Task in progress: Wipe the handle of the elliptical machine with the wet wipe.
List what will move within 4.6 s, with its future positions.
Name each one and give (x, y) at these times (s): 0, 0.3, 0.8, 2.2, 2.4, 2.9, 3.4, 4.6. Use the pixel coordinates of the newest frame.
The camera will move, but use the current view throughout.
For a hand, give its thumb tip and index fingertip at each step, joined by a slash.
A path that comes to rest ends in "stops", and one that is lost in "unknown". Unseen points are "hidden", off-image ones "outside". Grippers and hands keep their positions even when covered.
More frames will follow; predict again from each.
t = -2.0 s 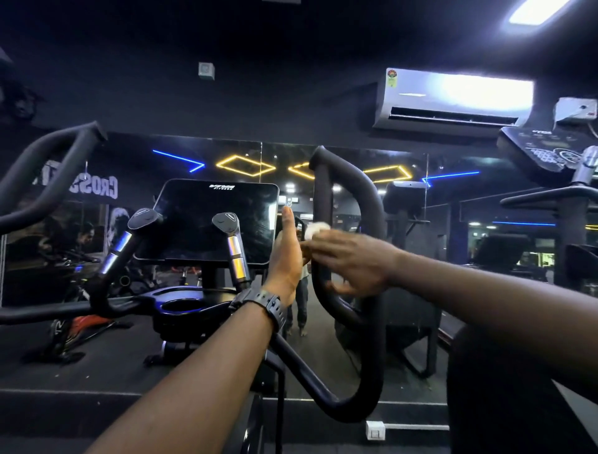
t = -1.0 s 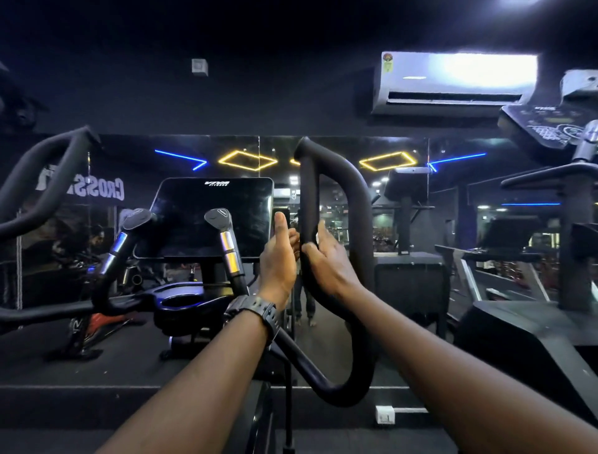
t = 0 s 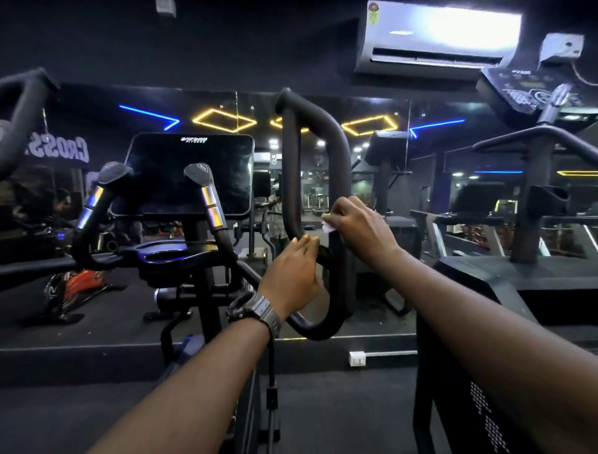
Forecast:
white wet wipe: (328, 226) (332, 236) (334, 290) hidden hidden hidden hidden hidden
left hand: (311, 265)/(317, 229) (305, 264)/(317, 237) (310, 273)/(322, 242) (269, 330)/(283, 303) (268, 330)/(283, 303) (272, 330)/(278, 295) (270, 328)/(275, 288) (209, 224)/(214, 214)
right hand: (338, 230)/(334, 220) (339, 246)/(339, 238) (342, 304)/(338, 301) (297, 309)/(304, 309) (292, 308)/(291, 306) (281, 321)/(290, 300) (290, 330)/(297, 305) (229, 214)/(224, 223)

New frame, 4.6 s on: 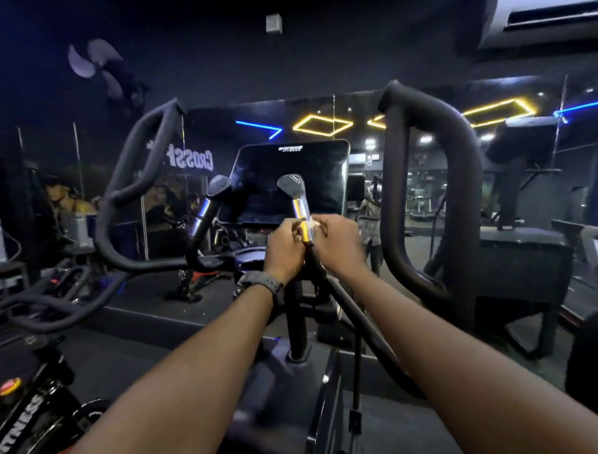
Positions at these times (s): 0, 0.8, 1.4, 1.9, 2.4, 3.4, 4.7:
white wet wipe: hidden (291, 179) (291, 184) (289, 182) (304, 203) (292, 204) hidden
left hand: (297, 237)/(303, 227) (304, 201)/(301, 197) (304, 202)/(290, 178) (304, 200)/(292, 178) (300, 201)/(285, 172) (275, 215)/(286, 179) (277, 235)/(295, 199)
right hand: (317, 229)/(312, 238) (298, 178)/(291, 177) (297, 182)/(290, 180) (297, 183)/(289, 179) (310, 206)/(307, 202) (291, 210)/(293, 208) (318, 226)/(303, 239)

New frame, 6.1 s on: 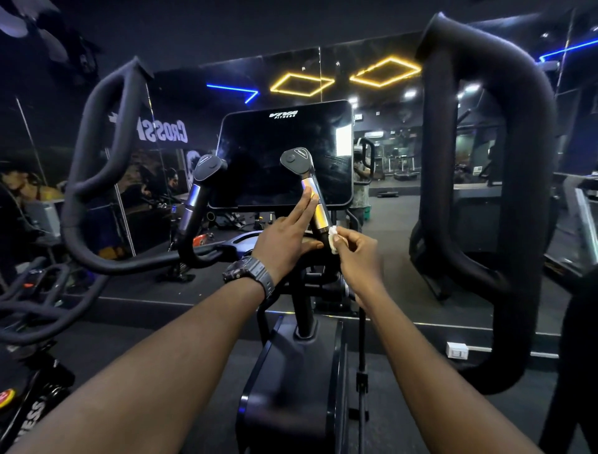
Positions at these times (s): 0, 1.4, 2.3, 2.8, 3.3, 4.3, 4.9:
white wet wipe: (334, 239) (297, 191) (330, 242) (345, 265) (337, 246) (341, 239) (324, 193)
left hand: (321, 243)/(316, 194) (325, 258)/(320, 226) (317, 230)/(325, 231) (316, 229)/(324, 232) (318, 232)/(326, 234) (319, 229)/(325, 242) (293, 166)/(295, 164)
right hand: (339, 243)/(335, 231) (307, 199)/(307, 194) (345, 262)/(332, 255) (345, 263)/(333, 253) (334, 258)/(336, 241) (337, 238)/(322, 246) (333, 237)/(313, 240)

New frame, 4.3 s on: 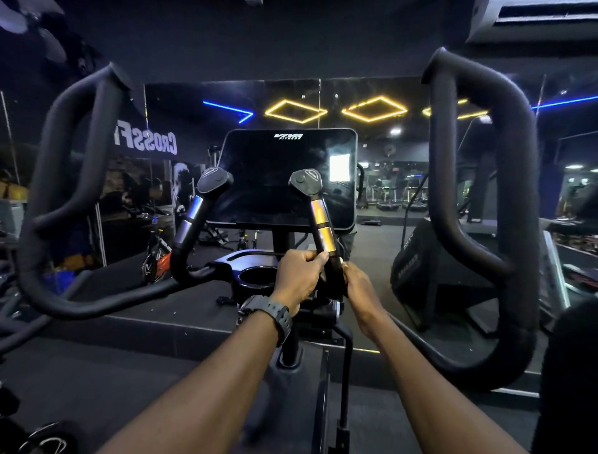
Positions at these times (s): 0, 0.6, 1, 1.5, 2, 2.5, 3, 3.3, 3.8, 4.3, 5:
white wet wipe: (345, 265) (331, 216) (321, 183) (311, 174) (300, 166) (311, 169) (299, 161) (311, 165) (314, 167) (315, 166) (200, 182)
left hand: (325, 253)/(329, 267) (302, 187)/(303, 186) (304, 188)/(307, 191) (300, 182)/(303, 177) (299, 179)/(300, 165) (299, 181)/(298, 171) (298, 180)/(296, 170) (296, 177)/(298, 168) (297, 179)/(299, 173) (296, 174)/(302, 172) (196, 186)/(204, 180)
right hand: (341, 264)/(324, 271) (337, 262)/(317, 263) (321, 192)/(311, 196) (321, 187)/(302, 203) (317, 148)/(293, 169) (319, 171)/(304, 177) (306, 168)/(305, 162) (309, 169)/(310, 163) (311, 170)/(315, 167) (312, 166)/(312, 164) (210, 190)/(205, 188)

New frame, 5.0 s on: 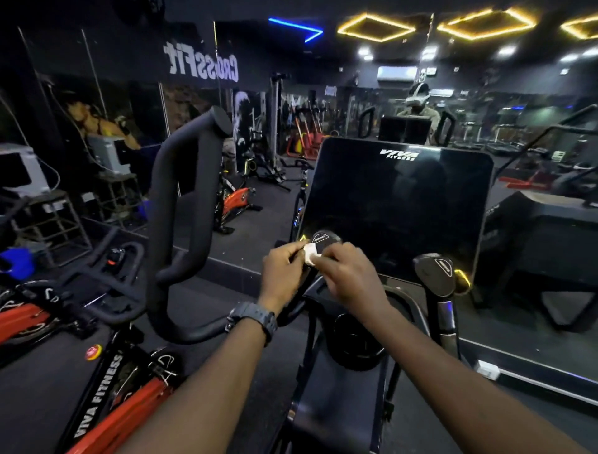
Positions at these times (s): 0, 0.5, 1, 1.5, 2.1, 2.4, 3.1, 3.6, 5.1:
white wet wipe: (310, 253) (319, 227) (314, 224) (324, 229) (322, 232) (323, 265) (306, 297) (298, 274) (289, 308)
left hand: (303, 251)/(311, 241) (302, 255)/(306, 247) (309, 247)/(309, 236) (309, 251)/(305, 218) (310, 249)/(305, 226) (310, 246)/(305, 233) (303, 268)/(296, 267) (303, 300)/(284, 270) (289, 311)/(283, 295)
right hand: (321, 265)/(314, 259) (323, 245)/(322, 242) (324, 232)/(315, 225) (338, 236)/(322, 229) (373, 226)/(316, 228) (365, 244)/(305, 242) (345, 260)/(289, 266) (347, 263)/(301, 253) (296, 309)/(293, 287)

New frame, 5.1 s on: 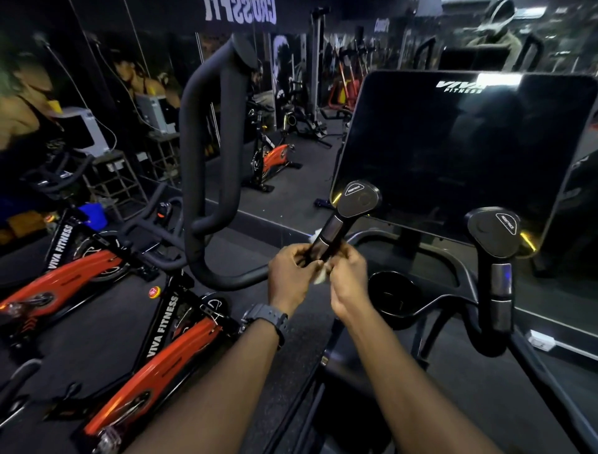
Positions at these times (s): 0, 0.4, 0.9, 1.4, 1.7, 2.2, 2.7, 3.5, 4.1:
white wet wipe: (320, 262) (333, 257) (314, 252) (310, 250) (315, 245) (334, 216) (337, 248) (331, 264) (333, 258)
left hand: (320, 265)/(314, 249) (319, 262)/(311, 247) (310, 263)/(313, 245) (307, 264)/(309, 247) (296, 265)/(299, 243) (301, 267)/(307, 250) (301, 271)/(309, 252) (302, 290)/(310, 262) (298, 290)/(319, 262)
right hand: (328, 264)/(325, 241) (333, 257)/(342, 245) (319, 267)/(316, 253) (317, 266)/(313, 247) (303, 274)/(302, 267) (330, 251)/(320, 232) (321, 253)/(323, 241) (320, 295)/(315, 264) (315, 299)/(322, 259)

